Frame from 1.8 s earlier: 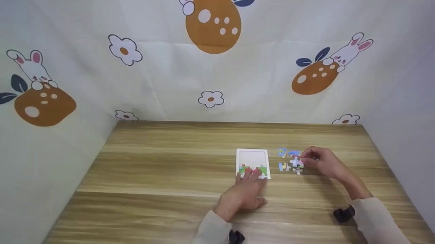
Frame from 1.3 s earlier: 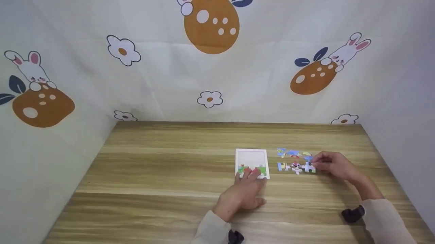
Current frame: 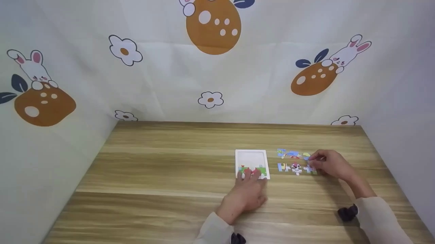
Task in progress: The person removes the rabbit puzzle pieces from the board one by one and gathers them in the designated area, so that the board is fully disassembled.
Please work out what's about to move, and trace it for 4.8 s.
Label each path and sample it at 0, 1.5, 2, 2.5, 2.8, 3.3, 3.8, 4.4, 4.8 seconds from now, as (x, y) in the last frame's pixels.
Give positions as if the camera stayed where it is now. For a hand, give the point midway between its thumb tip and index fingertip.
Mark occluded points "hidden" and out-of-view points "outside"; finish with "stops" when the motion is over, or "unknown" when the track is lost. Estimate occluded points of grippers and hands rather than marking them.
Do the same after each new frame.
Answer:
green and red corner puzzle piece: (242, 171) (242, 171) (242, 171) (242, 171) (242, 170) (247, 168) (271, 167) (287, 180) (287, 181)
right hand: (306, 164) (245, 163) (242, 166) (241, 166) (241, 166) (246, 163) (270, 163) (284, 176) (283, 177)

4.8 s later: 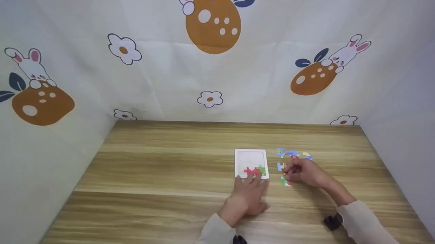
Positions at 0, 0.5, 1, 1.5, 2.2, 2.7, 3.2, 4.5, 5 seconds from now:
red puzzle piece: (251, 171) (251, 171) (251, 171) (251, 171) (251, 171) (251, 171) (252, 171) (280, 172) (296, 181)
right hand: (282, 177) (281, 177) (265, 166) (250, 164) (249, 168) (250, 170) (252, 170) (281, 170) (297, 177)

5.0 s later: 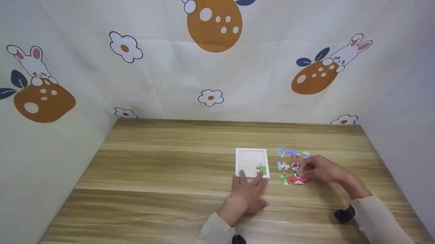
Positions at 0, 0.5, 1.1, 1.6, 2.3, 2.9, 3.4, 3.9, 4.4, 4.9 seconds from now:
green corner puzzle piece: (261, 169) (261, 169) (261, 169) (261, 169) (260, 170) (261, 170) (261, 170) (283, 169) (313, 179) (316, 181)
right hand: (297, 177) (298, 178) (281, 166) (264, 161) (256, 170) (257, 170) (258, 167) (281, 167) (310, 174) (312, 176)

